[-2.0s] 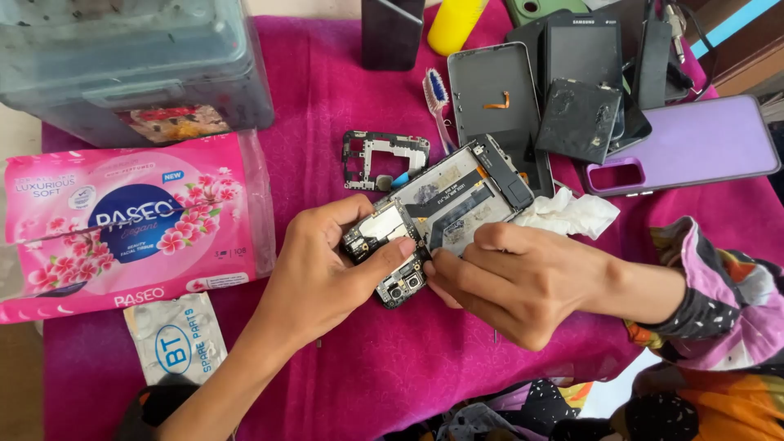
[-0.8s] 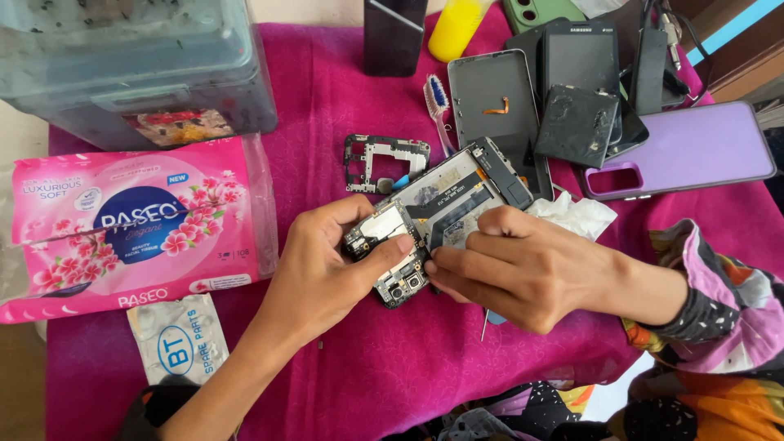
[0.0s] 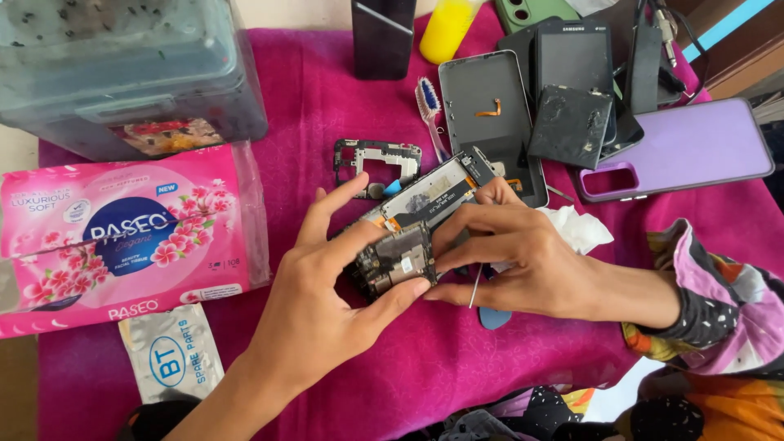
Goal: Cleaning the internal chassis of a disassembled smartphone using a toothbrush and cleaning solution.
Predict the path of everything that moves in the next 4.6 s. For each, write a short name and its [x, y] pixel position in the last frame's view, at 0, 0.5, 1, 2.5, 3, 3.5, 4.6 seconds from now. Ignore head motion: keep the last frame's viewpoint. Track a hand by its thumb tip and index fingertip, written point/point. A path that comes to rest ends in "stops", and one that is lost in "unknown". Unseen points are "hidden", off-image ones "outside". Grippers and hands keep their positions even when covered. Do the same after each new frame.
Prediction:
phone motherboard: [396, 260] [443, 315] [438, 331] [422, 324] [412, 313] [417, 241] [403, 247]
open smartphone chassis: [426, 211] [426, 211] [426, 211] [426, 211] [426, 211] [426, 211] [450, 203]
thin metal pry tool: [477, 284] [503, 308] hidden [498, 325] [491, 325] [494, 275] [469, 299]
left hand: [422, 286]/[396, 229] [410, 336]/[383, 179] [413, 310]/[418, 276] [413, 296]/[405, 293] [396, 306]/[389, 312] [403, 271]/[410, 201] [399, 254]/[400, 212]
right hand: [433, 302]/[436, 275] [454, 287]/[446, 287] [486, 296]/[472, 299] [458, 283]/[447, 284] [457, 283]/[451, 285] [438, 275]/[444, 253] [425, 296]/[424, 264]

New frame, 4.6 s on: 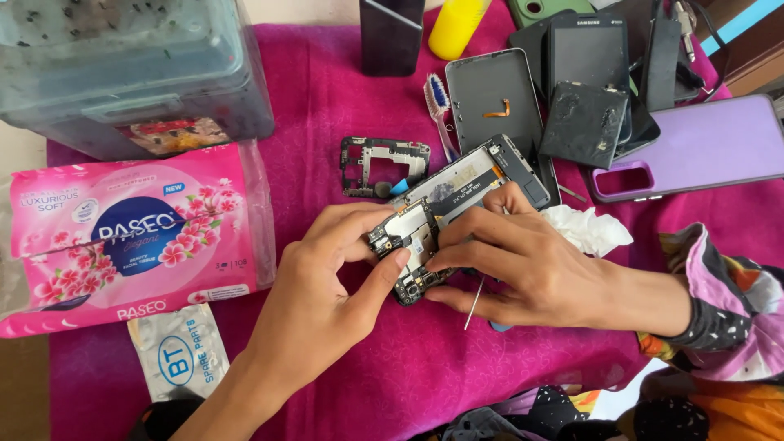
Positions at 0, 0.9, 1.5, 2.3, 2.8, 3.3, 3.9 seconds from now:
open smartphone chassis: [456, 205] [466, 208] [471, 209] [473, 209] [476, 212] stops
thin metal pry tool: [474, 303] [481, 313] [479, 319] [476, 327] [473, 330] [499, 322] [520, 306]
left hand: [404, 256]/[405, 213] [401, 250]/[405, 218] [407, 259]/[399, 207] [407, 258]/[405, 215] [406, 257]/[405, 217] [407, 262]/[408, 218] [394, 258]/[385, 205]
right hand: [430, 299]/[429, 266] [427, 304]/[436, 274] [434, 291]/[442, 272] [427, 293]/[439, 278] [425, 300]/[438, 285] [442, 294]/[450, 269] [474, 250]/[482, 258]

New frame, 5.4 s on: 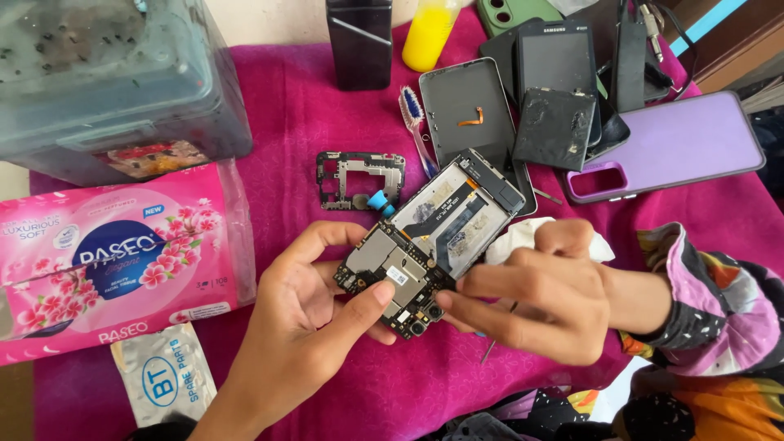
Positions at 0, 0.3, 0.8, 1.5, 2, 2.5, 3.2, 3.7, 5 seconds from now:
phone motherboard: [392, 277] [397, 284] [411, 312] [411, 275] [418, 274] [431, 326] [439, 365] [447, 374] [419, 295]
thin metal pry tool: [491, 347] hidden hidden hidden [546, 253] [524, 352] hidden hidden hidden
left hand: [391, 292]/[378, 246] [394, 298]/[377, 256] [424, 323]/[416, 268] [401, 295]/[403, 349] [404, 301]/[400, 345] [401, 311]/[421, 296] [403, 374]/[416, 374] [426, 395]/[418, 386] [393, 265]/[403, 248]
right hand: [443, 303]/[441, 297] [461, 291]/[458, 314] [499, 324]/[481, 312] [455, 274]/[446, 262] [461, 278]/[458, 267] [476, 309]/[483, 314] [506, 322]/[507, 359] [512, 333]/[513, 372] [452, 268]/[446, 265]

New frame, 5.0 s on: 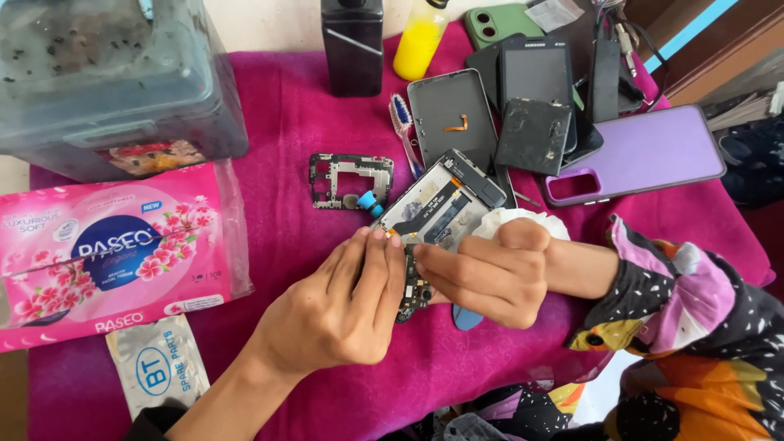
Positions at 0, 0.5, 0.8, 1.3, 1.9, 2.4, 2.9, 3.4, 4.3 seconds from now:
phone motherboard: [410, 284] [411, 288] [406, 267] [371, 254] [377, 249] [386, 260] [390, 269] [382, 265] [386, 283]
thin metal pry tool: hidden hidden [465, 306] [460, 280] hidden hidden hidden [443, 209] hidden
left hand: [387, 256]/[395, 241] [388, 262]/[396, 248] [373, 266]/[400, 228] [380, 254]/[384, 225] [386, 257]/[384, 224] [396, 266]/[401, 231] [397, 267]/[404, 231] [391, 262]/[391, 229] [400, 276]/[404, 245]
right hand: [441, 259]/[436, 257] [438, 268]/[437, 271] [448, 273]/[421, 255] [444, 228]/[425, 230] [409, 253]/[417, 237] [417, 264]/[422, 252] [425, 264]/[415, 268] [418, 259]/[415, 258] [438, 271]/[424, 267]

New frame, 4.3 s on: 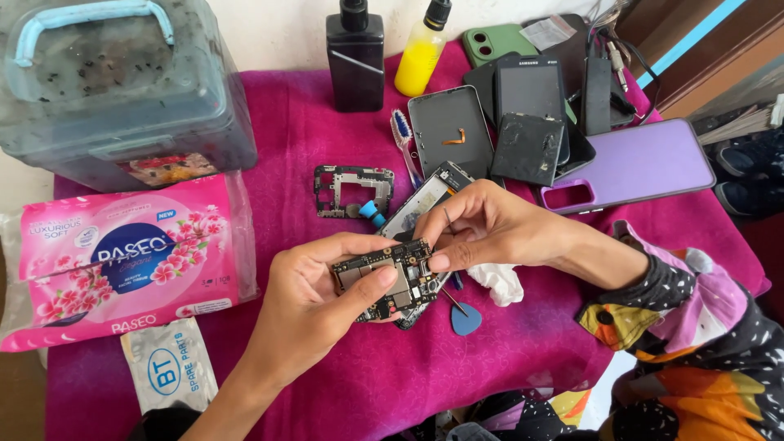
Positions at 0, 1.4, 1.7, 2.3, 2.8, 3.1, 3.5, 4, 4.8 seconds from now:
phone motherboard: [385, 279] [387, 264] [389, 262] [385, 253] [371, 248] [361, 245] [360, 248] [365, 247] [367, 248]
left hand: [397, 272]/[402, 244] [398, 273]/[395, 241] [399, 272]/[393, 237] [399, 266]/[385, 231] [381, 251]/[368, 222] [369, 239]/[353, 215] [367, 240]/[368, 222] [372, 244]/[368, 228] [382, 248]/[387, 219]
right hand: [433, 268]/[420, 264] [418, 283]/[442, 273] [418, 279]/[435, 274] [411, 264]/[409, 267] [410, 260]/[403, 244] [461, 189]/[419, 178] [439, 256]/[426, 234] [453, 266]/[420, 261] [405, 276]/[402, 261]

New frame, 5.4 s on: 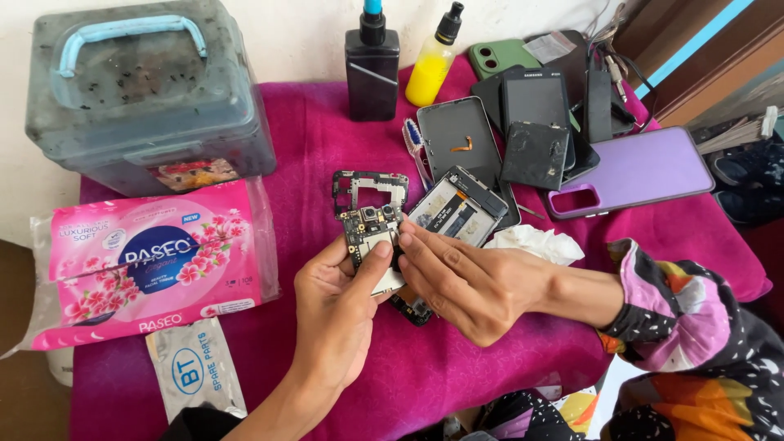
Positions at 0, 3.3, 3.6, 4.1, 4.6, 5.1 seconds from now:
phone motherboard: [375, 246] [365, 245] [374, 262] [391, 276] stops
small camera module: [388, 211] [364, 204] [375, 220] [399, 236] [419, 230] [473, 134]
left hand: [387, 245]/[396, 222] [335, 230]/[382, 217] [378, 252]/[392, 231] [400, 267]/[420, 245] [408, 267]/[426, 250] [355, 243]/[391, 237]
right hand: [407, 275]/[402, 259] [629, 434]/[622, 426] [618, 296]/[570, 306] [405, 248]/[394, 236] [428, 227]/[425, 219] [478, 131]/[477, 123]

